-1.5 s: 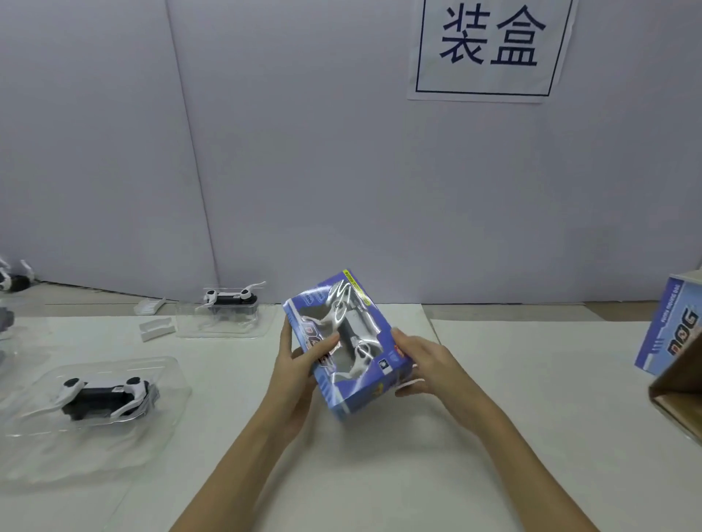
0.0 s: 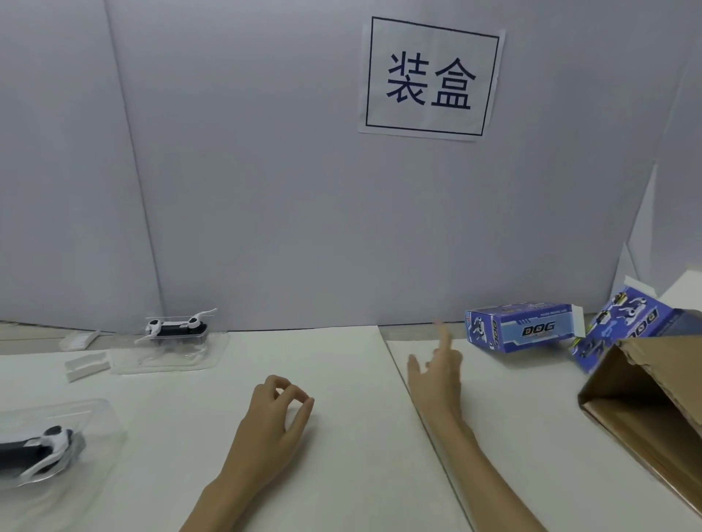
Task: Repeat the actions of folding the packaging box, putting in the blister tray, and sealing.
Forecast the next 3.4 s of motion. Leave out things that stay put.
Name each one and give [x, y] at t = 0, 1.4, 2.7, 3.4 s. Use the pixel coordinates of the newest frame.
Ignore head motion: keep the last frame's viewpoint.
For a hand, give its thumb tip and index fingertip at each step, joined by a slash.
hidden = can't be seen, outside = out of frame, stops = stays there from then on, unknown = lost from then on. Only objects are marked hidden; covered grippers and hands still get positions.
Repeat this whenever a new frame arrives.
blue toy dog box: [521, 327] [326, 353] [344, 432] [338, 439]
left hand: [309, 401]/[309, 404] [257, 351]/[269, 354] [317, 357]/[309, 349] [297, 346]/[306, 363]
right hand: [413, 356]/[434, 324] [366, 355]/[361, 342] [368, 345]/[361, 345] [364, 348]/[353, 351]

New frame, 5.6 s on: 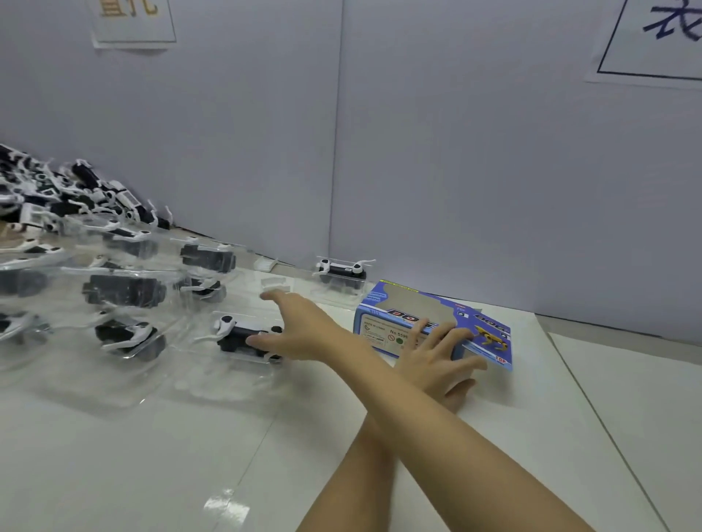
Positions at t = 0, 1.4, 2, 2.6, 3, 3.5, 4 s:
blue toy dog box: hidden [404, 314] [423, 320] [429, 324] [449, 329] [458, 336] [469, 330]
clear blister tray with robot dog: [244, 341] [541, 333] [519, 348] [517, 360] [517, 377] [510, 368] [494, 347]
right hand: [248, 339]/[261, 295] [555, 353]/[535, 316] [523, 353]/[541, 307] [525, 362]/[526, 319] [528, 377]/[512, 337] [560, 371]/[547, 340] [538, 346]/[517, 338]

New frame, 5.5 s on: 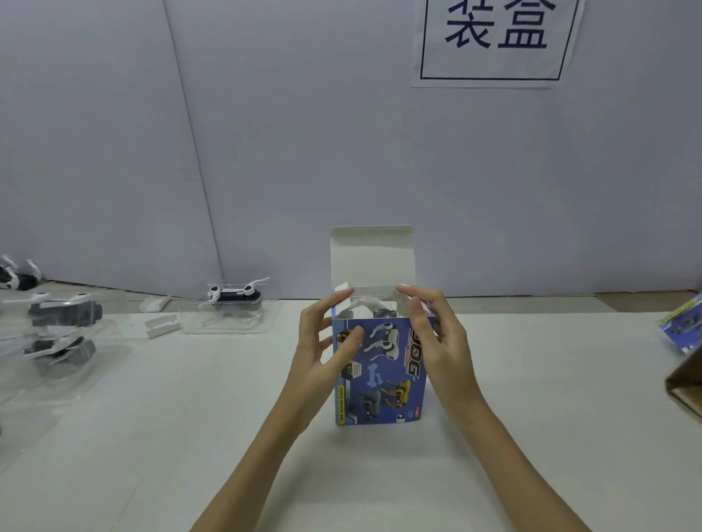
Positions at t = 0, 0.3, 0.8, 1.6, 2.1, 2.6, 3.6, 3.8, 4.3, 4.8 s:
blue toy dog box: [378, 367] [378, 369] [379, 368] [379, 364] [339, 331] [334, 340] [334, 336] [332, 332] [338, 344] [339, 345]
left hand: [363, 328]/[351, 291] [355, 318]/[350, 312] [359, 310]/[343, 295] [353, 314]/[346, 300] [390, 363]/[346, 284] [389, 377]/[376, 309] [393, 372]/[375, 309] [394, 349]/[353, 284] [393, 342]/[354, 281] [395, 342]/[356, 282]
right hand: [413, 304]/[403, 291] [414, 298]/[399, 300] [413, 291]/[428, 260] [397, 313]/[409, 295] [400, 312]/[402, 310] [391, 314]/[386, 280] [388, 321]/[376, 283] [397, 314]/[390, 277] [404, 305]/[389, 277] [406, 310]/[392, 287]

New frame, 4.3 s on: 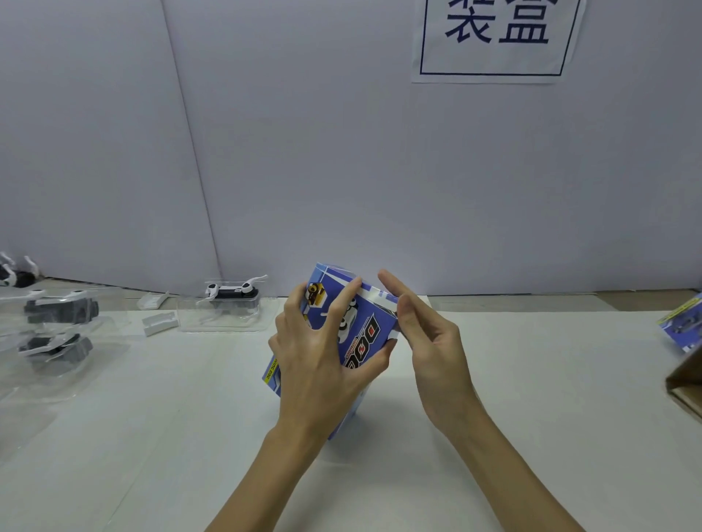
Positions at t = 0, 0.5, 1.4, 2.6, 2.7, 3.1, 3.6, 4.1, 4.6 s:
blue toy dog box: [335, 342] [335, 343] [333, 343] [331, 346] [334, 342] [373, 338] [342, 334] [355, 335] [354, 319]
clear blister tray with robot dog: hidden hidden hidden hidden hidden hidden [339, 330] [356, 330] [356, 314]
left hand: [390, 341]/[351, 278] [392, 340]/[353, 280] [388, 341]/[351, 286] [381, 339]/[345, 284] [388, 347]/[350, 276] [382, 358]/[344, 315] [283, 292]/[310, 312] [322, 316]/[322, 307] [331, 318]/[325, 305]
right hand: [401, 303]/[386, 274] [403, 308]/[390, 285] [391, 315]/[385, 281] [370, 324]/[370, 293] [375, 323]/[378, 290] [408, 316]/[411, 289] [369, 335]/[401, 279] [404, 315]/[395, 310] [397, 319]/[405, 329]

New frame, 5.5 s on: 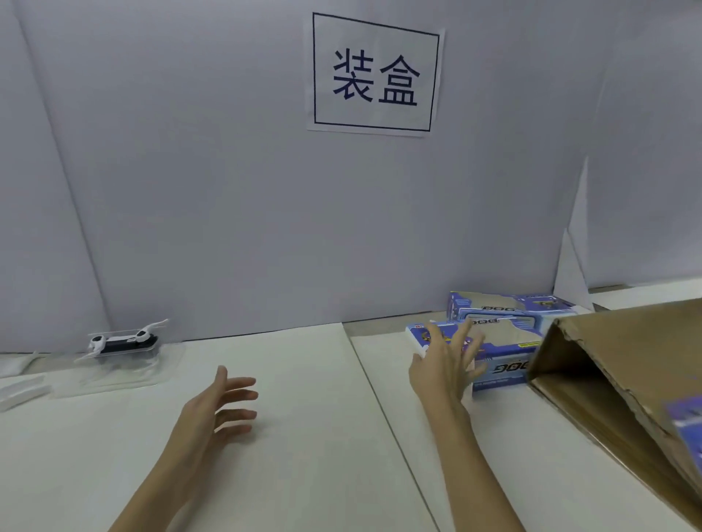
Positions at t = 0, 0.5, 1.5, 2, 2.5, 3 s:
blue toy dog box: [488, 351] [422, 337] [268, 406] [241, 401] [252, 429] [251, 421]
left hand: [221, 366]/[253, 382] [236, 375]/[253, 386] [274, 370]/[230, 311] [236, 356]/[197, 308] [229, 355]/[241, 354] [238, 363]/[235, 339]
right hand: [416, 358]/[428, 325] [386, 339]/[388, 328] [368, 309]/[340, 306] [278, 350]/[313, 297] [301, 343]/[293, 351] [310, 342]/[302, 325]

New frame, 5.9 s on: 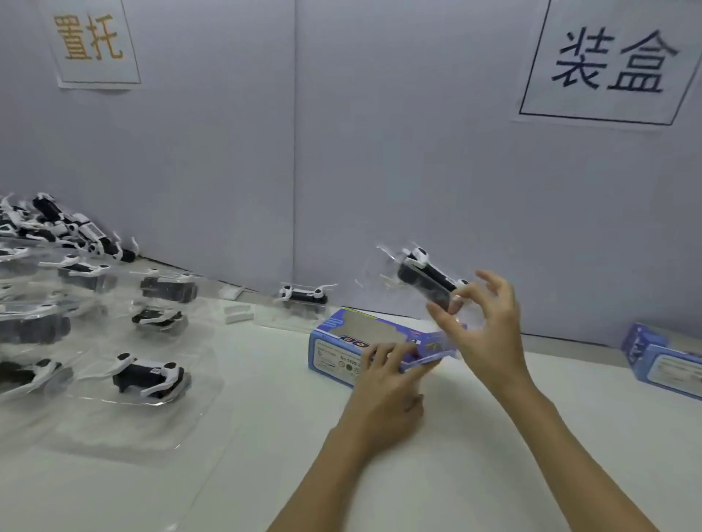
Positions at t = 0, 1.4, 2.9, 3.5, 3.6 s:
blue toy dog box: [367, 349] [355, 338] [360, 336] [401, 349] [405, 352]
clear blister tray with robot dog: [426, 281] [465, 362] [454, 362] stops
left hand: [418, 402]/[439, 355] [404, 364]/[388, 291] [412, 375]/[405, 304] [453, 375]/[433, 304] [465, 374]/[440, 305]
right hand: [429, 308]/[450, 314] [488, 377]/[503, 385] [452, 402]/[439, 380] [485, 359]/[503, 328] [481, 363]/[495, 334]

